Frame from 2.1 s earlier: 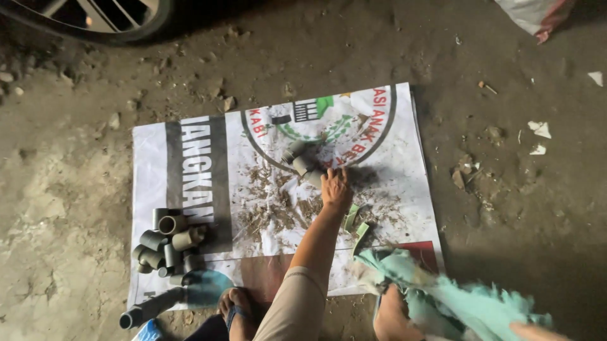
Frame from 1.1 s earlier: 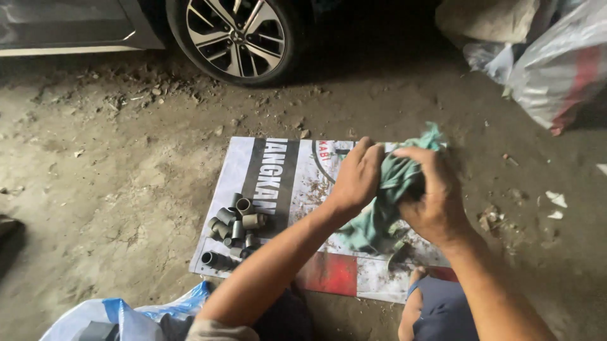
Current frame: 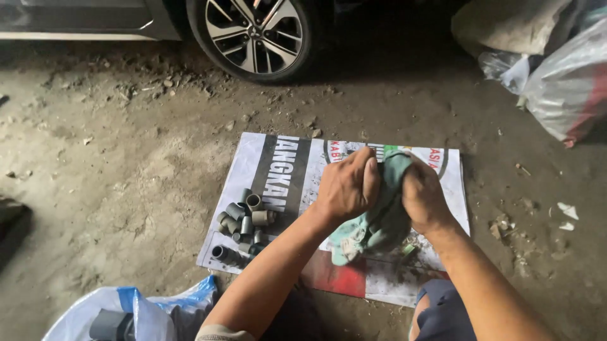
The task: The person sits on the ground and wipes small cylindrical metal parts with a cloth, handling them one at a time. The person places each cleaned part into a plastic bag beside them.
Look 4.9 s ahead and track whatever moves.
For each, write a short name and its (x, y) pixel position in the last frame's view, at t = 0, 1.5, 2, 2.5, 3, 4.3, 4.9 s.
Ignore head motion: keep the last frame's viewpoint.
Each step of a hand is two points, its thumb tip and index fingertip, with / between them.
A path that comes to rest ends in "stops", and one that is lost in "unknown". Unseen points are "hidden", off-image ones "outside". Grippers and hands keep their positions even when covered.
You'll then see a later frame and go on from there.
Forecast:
green cloth rag: (379, 208) (391, 214) (389, 213) (432, 197) (380, 230) (405, 207) (408, 208)
gray threaded pipe fitting: hidden hidden (362, 181) (353, 161) (377, 175) hidden (389, 187)
left hand: (375, 165)/(372, 168) (376, 183)/(373, 186) (361, 156)/(355, 175) (327, 141)/(335, 157) (342, 156)/(353, 170) (392, 200)/(400, 174) (389, 202)/(395, 163)
right hand: (403, 164)/(389, 173) (410, 170)/(394, 171) (389, 217)/(397, 171) (467, 171)/(462, 152) (387, 204)/(381, 175) (425, 165)/(413, 155) (422, 179)/(418, 158)

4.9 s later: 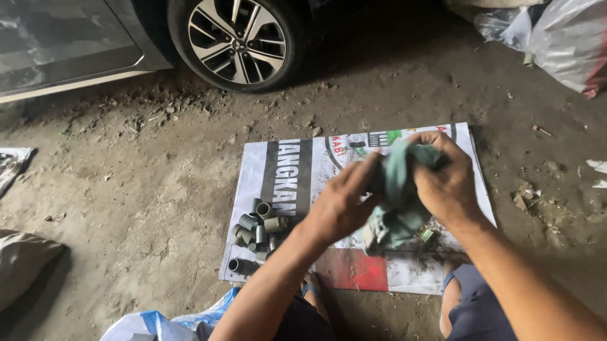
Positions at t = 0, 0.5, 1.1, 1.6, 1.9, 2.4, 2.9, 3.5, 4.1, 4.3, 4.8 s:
green cloth rag: (400, 194) (397, 203) (391, 201) (391, 201) (379, 201) (375, 196) (386, 206) (384, 196) (408, 186) (357, 245) (393, 200)
gray threaded pipe fitting: (377, 176) (376, 172) (374, 168) (358, 170) (361, 161) (350, 191) (353, 179) (357, 164) (348, 166) (355, 169) (371, 177)
left hand: (379, 191)/(376, 152) (375, 181)/(383, 158) (371, 187)/(367, 149) (370, 186)/(365, 166) (350, 148)/(356, 176) (352, 157)/(357, 192) (365, 156)/(380, 186) (355, 150)/(375, 163) (368, 185)/(345, 149) (365, 187)/(365, 175) (383, 195)/(371, 175)
right hand: (409, 162)/(402, 142) (393, 176)/(385, 137) (392, 181)/(386, 136) (393, 190)/(380, 145) (375, 192)/(376, 128) (368, 184)/(369, 145) (362, 184)/(369, 150) (392, 147)/(382, 124) (415, 162)/(403, 155) (356, 221)/(366, 203) (377, 176)/(387, 164)

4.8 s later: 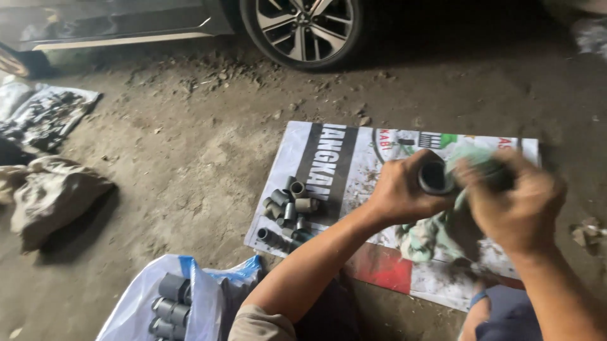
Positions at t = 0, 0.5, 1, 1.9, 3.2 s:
green cloth rag: (457, 204) (440, 182) (434, 196) (427, 230) (450, 230)
gray threaded pipe fitting: (434, 176) (404, 157) (424, 166) (427, 189) (428, 169)
left hand: (445, 197)/(434, 174) (399, 124)/(413, 137) (414, 134)/(413, 149) (430, 176)/(423, 169) (413, 156)/(409, 151)
right hand: (446, 176)/(458, 165) (476, 147)/(461, 159) (468, 163)/(466, 163) (433, 167)/(429, 180) (433, 200)/(457, 158)

